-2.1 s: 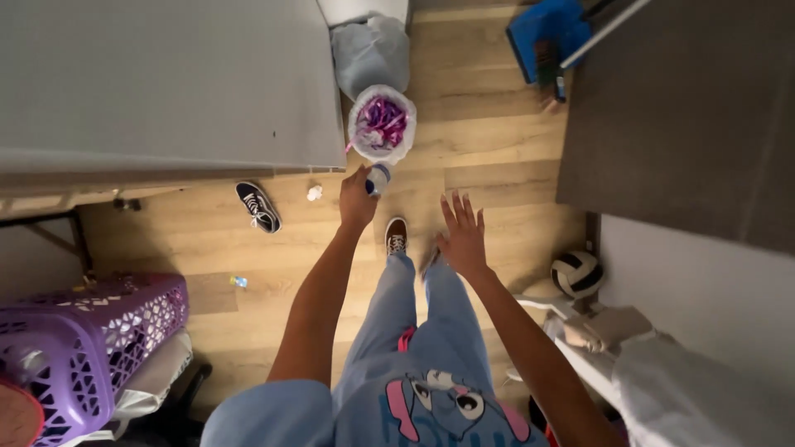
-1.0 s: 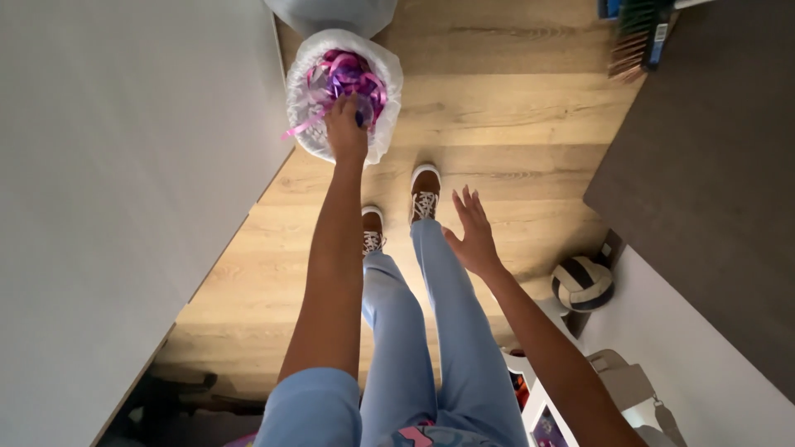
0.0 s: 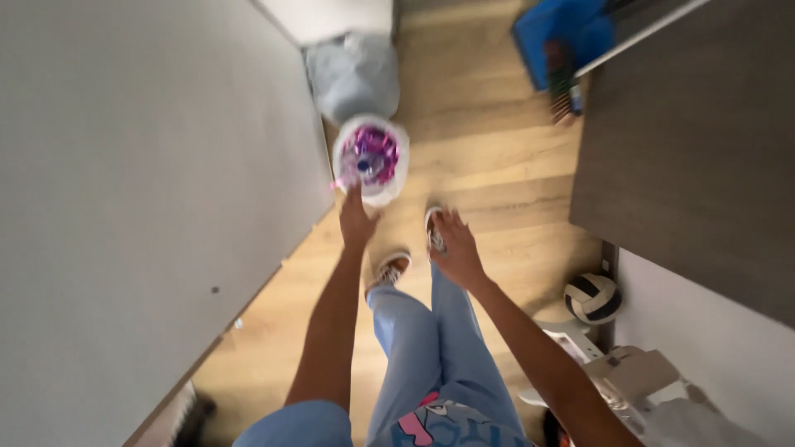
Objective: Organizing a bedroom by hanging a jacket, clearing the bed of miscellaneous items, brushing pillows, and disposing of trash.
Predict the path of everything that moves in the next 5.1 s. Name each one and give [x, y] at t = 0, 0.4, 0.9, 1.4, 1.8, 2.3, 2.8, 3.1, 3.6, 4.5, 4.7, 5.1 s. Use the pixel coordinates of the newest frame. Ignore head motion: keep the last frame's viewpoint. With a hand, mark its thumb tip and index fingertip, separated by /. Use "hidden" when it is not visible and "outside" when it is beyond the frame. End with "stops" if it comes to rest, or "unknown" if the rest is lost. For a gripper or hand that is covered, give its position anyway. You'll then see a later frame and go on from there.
left hand: [380, 214]/[358, 177] [386, 340]/[385, 296] outside/[506, 431] outside outside outside outside outside outside outside outside outside
right hand: [428, 246]/[431, 210] [430, 335]/[449, 305] outside outside outside outside outside outside outside outside outside outside

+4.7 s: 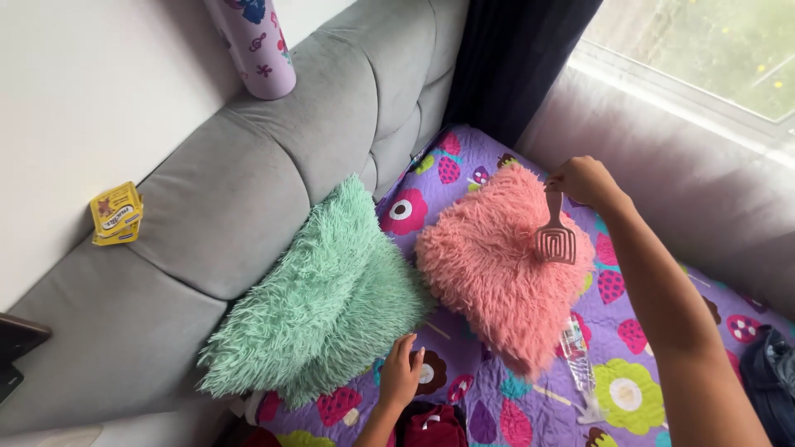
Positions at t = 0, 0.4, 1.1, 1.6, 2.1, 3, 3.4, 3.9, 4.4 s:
pink vented hairbrush: [555, 228] [560, 277] [544, 246] [544, 246] [541, 236] [541, 223] [472, 143] [367, 8] [340, 49]
left hand: [422, 349]/[416, 333] [450, 330]/[444, 315] [520, 295]/[541, 268] [518, 282]/[536, 258] [509, 285]/[519, 263] [498, 208]/[523, 194] [433, 151]/[439, 140] [342, 29]/[338, 2] [358, 79]/[362, 43]
right hand: [554, 186]/[548, 187] [580, 256]/[580, 249] [559, 308]/[572, 289] [539, 276]/[570, 251] [555, 256]/[554, 255] [563, 218]/[559, 218] [515, 124]/[511, 122] [395, 75]/[427, 48] [443, 144]/[465, 102]

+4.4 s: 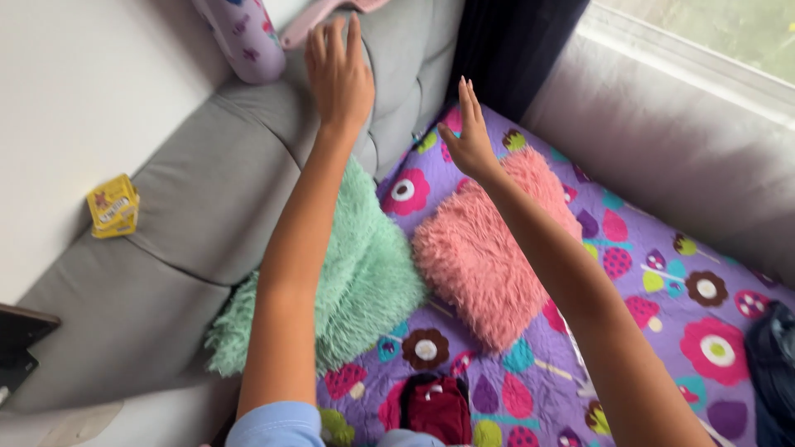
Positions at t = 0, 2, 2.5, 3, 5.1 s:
fluffy mint green pillow: [342, 286] [337, 289] [423, 263] [493, 334] [487, 287]
right hand: [441, 126]/[462, 80] [337, 253]/[344, 247] [518, 228]/[534, 224] [579, 294]/[581, 287] [456, 325]/[460, 279]

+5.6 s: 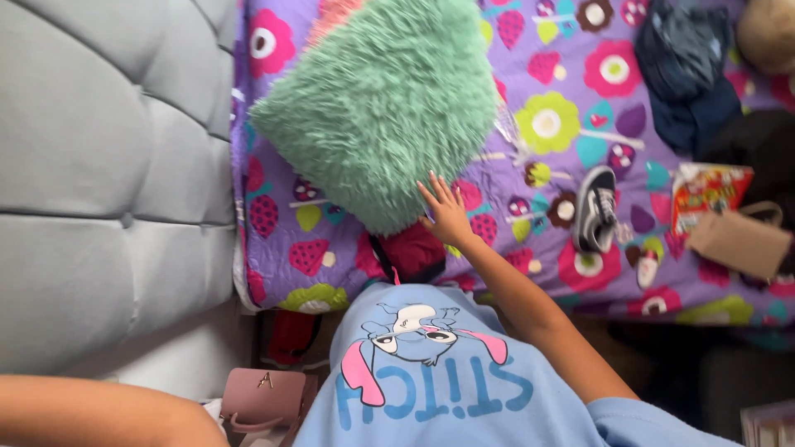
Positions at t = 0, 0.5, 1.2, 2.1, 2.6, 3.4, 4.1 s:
fluffy mint green pillow: [383, 106] [383, 106] [365, 112] [391, 159] [363, 172] stops
folded burgundy and black garment: [410, 253] [410, 253] [410, 253] [527, 283] [559, 265] [500, 241] [489, 226]
right hand: [421, 220]/[417, 183] [485, 264]/[494, 234] [429, 260]/[434, 281] [537, 292]/[533, 293] [563, 277]/[552, 271] [493, 299]/[488, 298] [532, 313]/[528, 306]

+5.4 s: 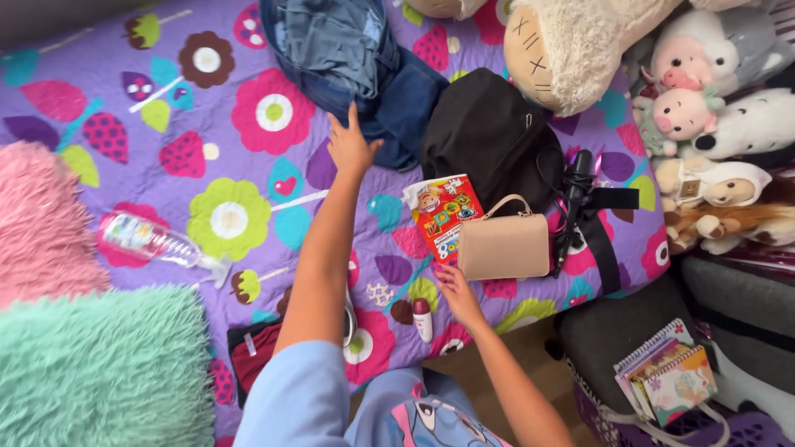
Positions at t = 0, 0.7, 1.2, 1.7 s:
blue denim jeans: [348, 68] [350, 69] [378, 215] [478, 337]
left hand: [381, 149]/[355, 108] [304, 71]/[293, 78] [225, 115]/[195, 108] [486, 405]/[461, 417]
right hand: [439, 287]/[443, 266] [442, 265]/[439, 254] [440, 234]/[430, 202] [502, 302]/[495, 267]

